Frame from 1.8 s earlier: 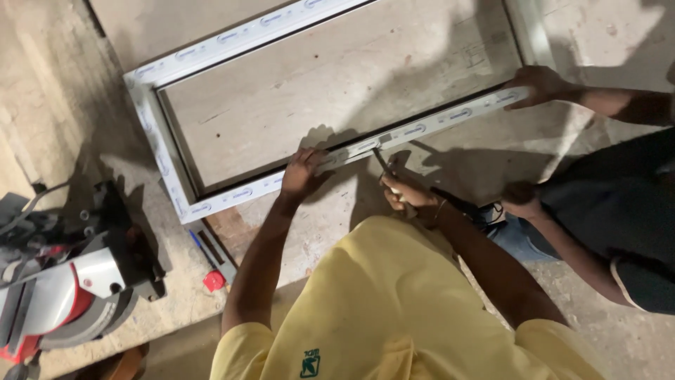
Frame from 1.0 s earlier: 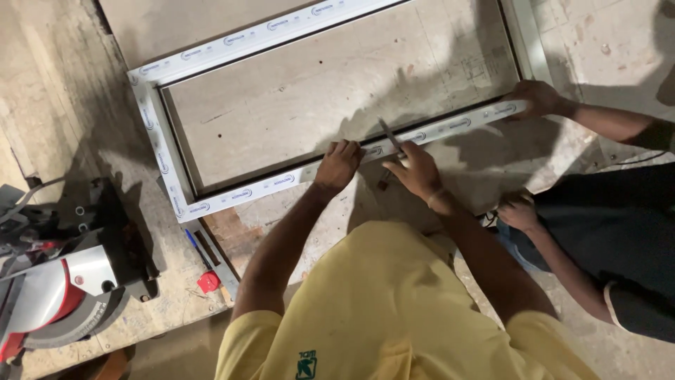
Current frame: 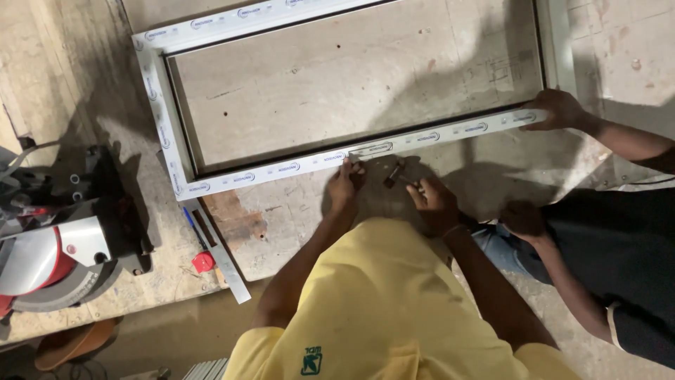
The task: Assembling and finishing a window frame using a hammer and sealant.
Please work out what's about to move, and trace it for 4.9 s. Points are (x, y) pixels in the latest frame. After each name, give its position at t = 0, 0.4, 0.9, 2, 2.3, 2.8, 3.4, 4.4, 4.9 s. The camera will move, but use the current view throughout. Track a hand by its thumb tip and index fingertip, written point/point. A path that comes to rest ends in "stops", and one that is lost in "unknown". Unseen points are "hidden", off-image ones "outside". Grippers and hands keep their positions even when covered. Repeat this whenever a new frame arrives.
white window frame: (353, 80) (358, 82) (350, 63) (373, 114) (363, 117) (354, 125) (355, 164) (400, 165) (398, 156)
chisel with white handle: (419, 189) (396, 202) (446, 182) (438, 161) (425, 179) (416, 179) (433, 209) (509, 219) (503, 222)
left hand: (346, 159)/(356, 164) (356, 159)/(363, 158) (351, 156)/(361, 160) (346, 181)/(381, 187) (315, 197)/(348, 188) (317, 208)/(348, 205) (353, 273)/(351, 233) (383, 228)/(405, 188) (387, 212)/(408, 182)
right hand: (411, 190)/(418, 189) (392, 211)/(394, 200) (425, 186)/(437, 173) (426, 180)/(439, 162) (405, 183)/(417, 159) (401, 202)/(419, 186) (416, 225)/(431, 204) (542, 269)/(516, 217) (545, 267)/(508, 213)

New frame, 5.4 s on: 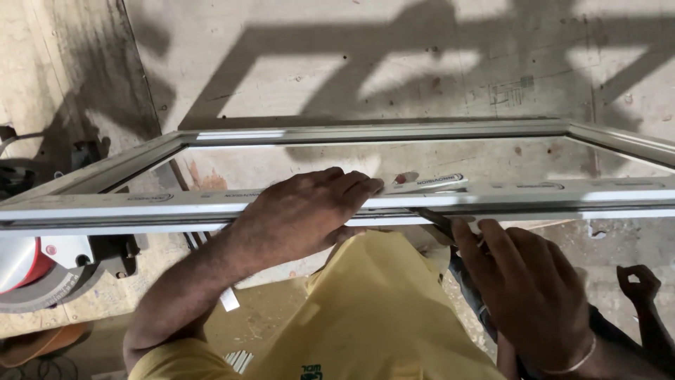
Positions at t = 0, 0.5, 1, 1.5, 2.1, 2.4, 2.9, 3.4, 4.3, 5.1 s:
white window frame: (374, 164) (368, 180) (377, 175) (382, 166) (367, 168) (363, 166) (360, 174) (370, 172) (353, 161) (345, 151)
chisel with white handle: (475, 241) (476, 252) (527, 244) (543, 232) (534, 243) (518, 224) (524, 240) (534, 235) (531, 246) (548, 238)
white plastic cutout piece: (425, 185) hidden hidden hidden hidden hidden hidden hidden hidden (447, 179)
left hand: (352, 235)/(369, 184) (443, 198)/(422, 195) (450, 189)/(420, 184) (451, 173)/(422, 166) (447, 169)/(419, 171) (459, 173)/(420, 168) (464, 172)/(427, 169) (454, 154)/(417, 162) (454, 159)/(414, 167) (448, 185)/(409, 185)
right hand: (477, 250)/(463, 218) (467, 260)/(448, 226) (518, 263)/(505, 234) (532, 247)/(513, 217) (513, 249)/(501, 220) (516, 244)/(499, 211) (536, 268)/(502, 224) (524, 258)/(500, 213) (551, 273)/(525, 237) (567, 280)/(535, 229)

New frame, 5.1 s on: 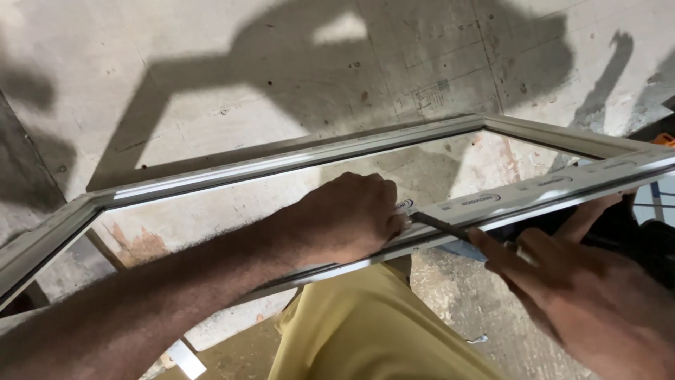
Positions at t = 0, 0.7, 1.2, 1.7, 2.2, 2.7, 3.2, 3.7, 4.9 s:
white window frame: (306, 201) (321, 242) (321, 242) (329, 260) (305, 184) (241, 152) (241, 169) (260, 169) (252, 164)
chisel with white handle: (501, 246) (515, 229) (425, 212) (511, 248) (472, 235) (443, 329) (420, 313) (389, 253) (359, 198)
white plastic cutout piece: (403, 209) (396, 203) (376, 192) (473, 214) (439, 219) (428, 332) hidden hidden hidden
left hand: (405, 214)/(371, 221) (407, 201)/(387, 197) (368, 193)/(365, 186) (332, 352)/(323, 295) (295, 268)/(295, 241) (259, 252)/(236, 229) (249, 262)/(226, 246) (236, 250)/(220, 242) (228, 234)/(220, 240)
right hand: (528, 281)/(488, 240) (478, 253)/(499, 212) (405, 220)/(407, 189) (453, 248)/(477, 229) (438, 240)/(450, 230) (437, 337)/(437, 323) (413, 316)/(416, 295) (391, 261)/(397, 245) (339, 202)/(342, 203)

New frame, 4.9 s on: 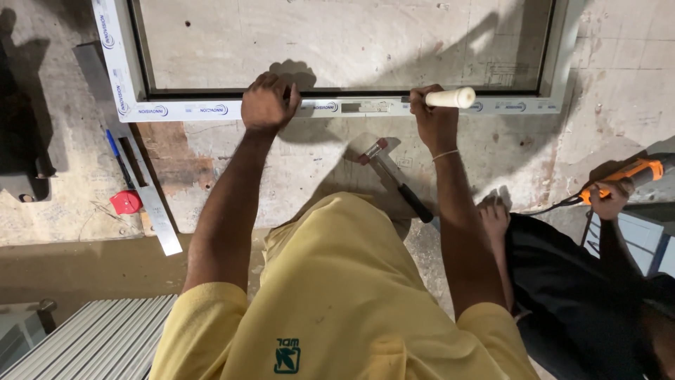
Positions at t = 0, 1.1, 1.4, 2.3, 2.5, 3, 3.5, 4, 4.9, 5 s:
chisel with white handle: (435, 99) (368, 110) (365, 103) (380, 53) (361, 54) (354, 48) (351, 48) (340, 54) (346, 49) (351, 47)
left hand: (294, 84)/(283, 89) (306, 86)/(298, 95) (305, 85)/(296, 94) (308, 86)/(301, 91) (308, 87)/(300, 92) (303, 86)/(296, 94) (300, 85)/(293, 90) (299, 87)/(292, 88) stops
right hand: (413, 95)/(415, 98) (348, 106)/(352, 108) (345, 103)/(349, 104) (366, 66)/(369, 66) (357, 67)/(359, 73) (348, 61)/(349, 67) (343, 61)/(345, 68) (336, 69)/(338, 75) (338, 66)/(340, 71) (342, 62)/(343, 68)

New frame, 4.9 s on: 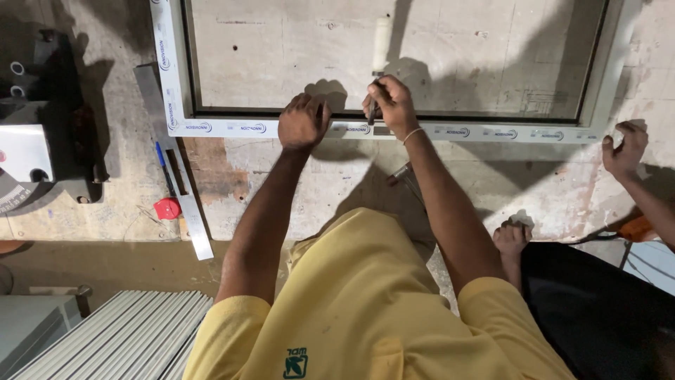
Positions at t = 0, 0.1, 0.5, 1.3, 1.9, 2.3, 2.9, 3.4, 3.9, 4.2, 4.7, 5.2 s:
white window frame: (390, 34) (390, 34) (390, 34) (390, 34) (390, 34) (390, 34) (390, 34) (390, 34) (401, 37) (404, 41) (393, 38) (404, 45)
chisel with white handle: (378, 72) (382, 71) (378, 70) (374, 69) (379, 68) (372, 72) (375, 68) (375, 102) (366, 123) (386, 146) (443, 176) (414, 178)
thin white plastic strip: hidden hidden hidden hidden hidden hidden hidden hidden hidden hidden (423, 152) (397, 168)
left hand: (326, 103)/(317, 102) (326, 102)/(317, 100) (326, 100)/(318, 99) (324, 98)/(315, 98) (325, 97)/(317, 98) (326, 100)/(317, 99) (325, 98)/(317, 98) (326, 97)/(319, 97) (330, 94)/(323, 91) (337, 92)/(326, 92) (361, 105)/(341, 102) (425, 149)/(432, 126)
right hand: (368, 87)/(369, 92) (371, 83)/(372, 89) (370, 83)/(371, 87) (365, 82)/(366, 86) (370, 80)/(370, 85) (363, 86)/(365, 91) (365, 82)/(366, 85) (374, 112)/(378, 110) (365, 124)/(371, 118) (385, 151)/(394, 139) (430, 180)/(426, 178) (403, 183)/(401, 185)

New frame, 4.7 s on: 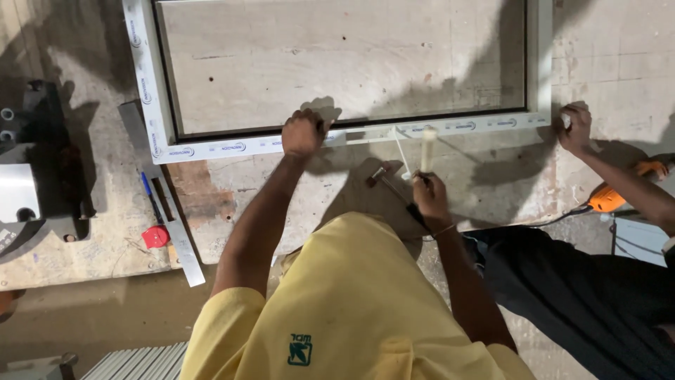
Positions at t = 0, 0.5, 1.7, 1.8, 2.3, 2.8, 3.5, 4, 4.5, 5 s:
white window frame: (348, 58) (359, 62) (333, 60) (333, 60) (333, 60) (333, 60) (333, 60) (333, 60) (333, 60) (348, 68)
chisel with white handle: (426, 172) (400, 180) (433, 173) (430, 163) (397, 112) (391, 127) (353, 169) (381, 166) (387, 136) (431, 131)
thin white plastic strip: (403, 154) (383, 174) (241, 316) (232, 343) hidden hidden hidden hidden hidden hidden
left hand: (337, 123)/(319, 125) (404, 151)/(406, 129) (240, 317)/(235, 309) (228, 332)/(224, 334) (228, 307)/(220, 312) (246, 260)/(242, 259) (271, 228)/(268, 226) (287, 213)/(284, 212) (302, 153)/(293, 140) (327, 163)/(331, 143)
right hand: (415, 178)/(411, 177) (391, 186)/(389, 189) (417, 171)/(417, 170) (416, 163)/(417, 159) (384, 122)/(395, 115) (379, 132)/(391, 126) (357, 171)/(352, 140) (385, 168)/(383, 137) (374, 143)/(390, 148) (414, 137)/(408, 141)

